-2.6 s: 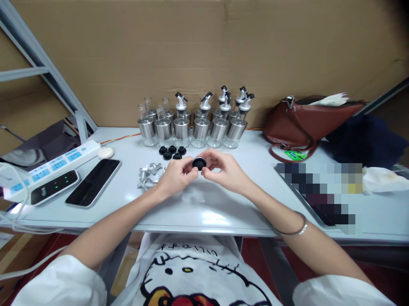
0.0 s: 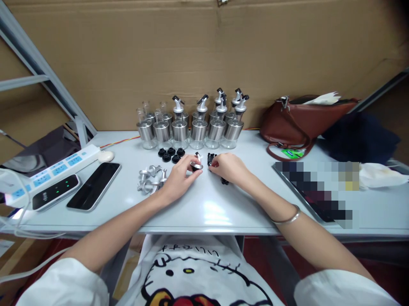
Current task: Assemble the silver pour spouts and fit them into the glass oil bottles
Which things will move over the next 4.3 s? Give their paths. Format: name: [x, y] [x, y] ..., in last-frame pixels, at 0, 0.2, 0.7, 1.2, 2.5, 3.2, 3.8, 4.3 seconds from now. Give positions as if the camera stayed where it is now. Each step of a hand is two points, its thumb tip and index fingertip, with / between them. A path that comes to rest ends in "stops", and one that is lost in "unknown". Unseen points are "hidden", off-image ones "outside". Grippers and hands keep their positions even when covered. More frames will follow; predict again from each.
silver pour spout with black base: [197, 162] [197, 162] [198, 166] [196, 162] [198, 166] [202, 168] [205, 167] [205, 165]
small black spout lever cap: [210, 162] [209, 164] [202, 152] [197, 155] [198, 157] [202, 158] [208, 157] [211, 154]
left hand: [199, 171]/[199, 167] [199, 170]/[194, 158] [201, 174]/[194, 148] [198, 171]/[195, 148] [203, 175]/[198, 153] [205, 177]/[203, 155] [207, 176]/[195, 148] [206, 172]/[196, 152]
right hand: [212, 167]/[213, 169] [214, 169]/[212, 170] [208, 154]/[207, 156] [203, 158]/[203, 159] [200, 161]/[201, 163] [206, 161]/[203, 157] [211, 163]/[204, 163] [209, 164]/[205, 161]

